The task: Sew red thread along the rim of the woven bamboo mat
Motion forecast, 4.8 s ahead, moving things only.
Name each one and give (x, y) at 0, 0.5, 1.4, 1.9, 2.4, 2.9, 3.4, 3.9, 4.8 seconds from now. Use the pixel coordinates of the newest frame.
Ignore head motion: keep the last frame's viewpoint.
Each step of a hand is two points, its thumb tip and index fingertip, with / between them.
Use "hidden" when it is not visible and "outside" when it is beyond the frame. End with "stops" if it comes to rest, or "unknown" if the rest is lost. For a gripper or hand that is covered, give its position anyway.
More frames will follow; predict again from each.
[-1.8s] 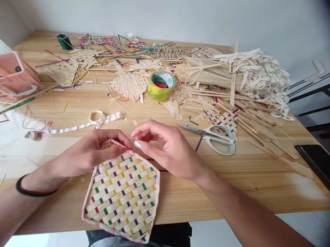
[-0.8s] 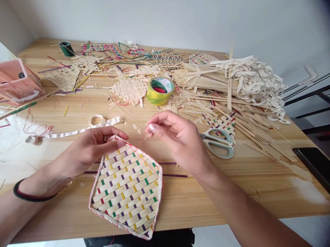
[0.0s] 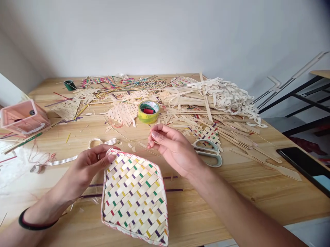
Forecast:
woven bamboo mat with stitched rim: (135, 196) (133, 197) (124, 223) (123, 226) (122, 223) (122, 220) (123, 221) (127, 222) (146, 213)
needle with red thread: (150, 142) (149, 145) (138, 160) (132, 171) (126, 174) (125, 170) (126, 171) (131, 173) (138, 154)
left hand: (117, 156)/(121, 155) (114, 156)/(117, 156) (126, 177)/(126, 179) (128, 171)/(126, 180) (121, 164)/(119, 171) (118, 160)/(116, 165) (117, 157)/(115, 163) (127, 167)/(129, 162) (130, 181)/(142, 177)
right hand: (149, 133)/(152, 133) (150, 134)/(153, 135) (135, 149)/(139, 151) (130, 163)/(133, 165) (127, 173)/(128, 175) (129, 174)/(127, 177) (129, 174)/(128, 178) (129, 166)/(131, 168) (137, 147)/(139, 147)

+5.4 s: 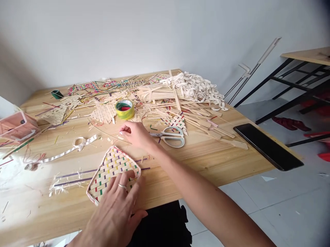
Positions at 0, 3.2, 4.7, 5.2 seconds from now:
woven bamboo mat with stitched rim: (113, 175) (104, 182) stops
white-handled scissors: (166, 136) (163, 139) (140, 160) (151, 158)
needle with red thread: (119, 136) (98, 134) hidden hidden
left hand: (135, 204)/(146, 177) (79, 125)/(58, 141) unknown
right hand: (121, 133)/(120, 134) (166, 144)/(157, 133) (140, 163)/(134, 154) (148, 160)/(145, 152)

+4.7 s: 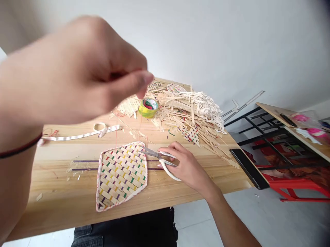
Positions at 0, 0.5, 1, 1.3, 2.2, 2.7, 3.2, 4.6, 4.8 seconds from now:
white-handled scissors: (162, 158) (174, 160) (185, 161) (184, 161) (183, 161) (183, 162) (180, 163) (139, 174) (139, 174)
right hand: (161, 161)/(157, 152) (169, 161)/(168, 152) (179, 162)/(179, 152) (179, 163)/(179, 152) (179, 163)/(178, 153) (179, 163)/(178, 153) (175, 165)/(174, 155) (148, 172)/(134, 167) (146, 172)/(134, 167)

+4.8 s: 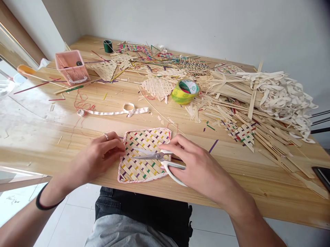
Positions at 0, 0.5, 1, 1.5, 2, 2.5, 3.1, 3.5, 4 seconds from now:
white-handled scissors: (163, 158) (162, 158) (162, 159) (149, 150) (140, 147) (135, 147) (149, 142) (185, 119) (188, 119)
left hand: (123, 149)/(125, 154) (124, 150)/(127, 149) (119, 146)/(120, 155) (118, 143)/(119, 149) (117, 141)/(118, 148) (117, 139)/(118, 147) (58, 93)/(58, 104) (73, 99)/(70, 103) (153, 125)/(148, 123)
right hand: (171, 159)/(158, 150) (170, 160)/(157, 150) (170, 160)/(156, 150) (160, 151)/(147, 144) (149, 148)/(138, 141) (142, 147)/(132, 140) (159, 143)/(146, 136) (188, 122)/(181, 114) (193, 123)/(186, 113)

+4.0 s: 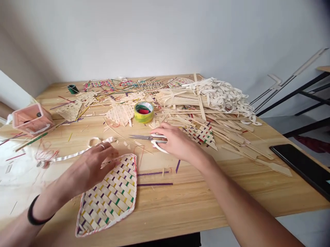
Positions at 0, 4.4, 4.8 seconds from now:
white-handled scissors: (153, 139) (140, 169) (138, 169)
right hand: (158, 142)/(150, 134) (130, 185)/(127, 176) (130, 190)/(126, 172)

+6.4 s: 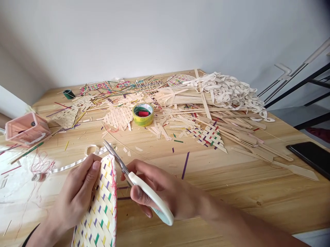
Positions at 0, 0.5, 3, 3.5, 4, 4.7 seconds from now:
woven bamboo mat with stitched rim: (98, 207) (98, 208) hidden hidden (121, 215) (120, 226)
white-handled scissors: (136, 181) (137, 181) (148, 142) stops
right hand: (128, 215)/(123, 184) (127, 213)/(125, 184) (123, 185)/(124, 184) (137, 164)/(141, 172) (145, 151)/(146, 159) (142, 162)/(147, 164)

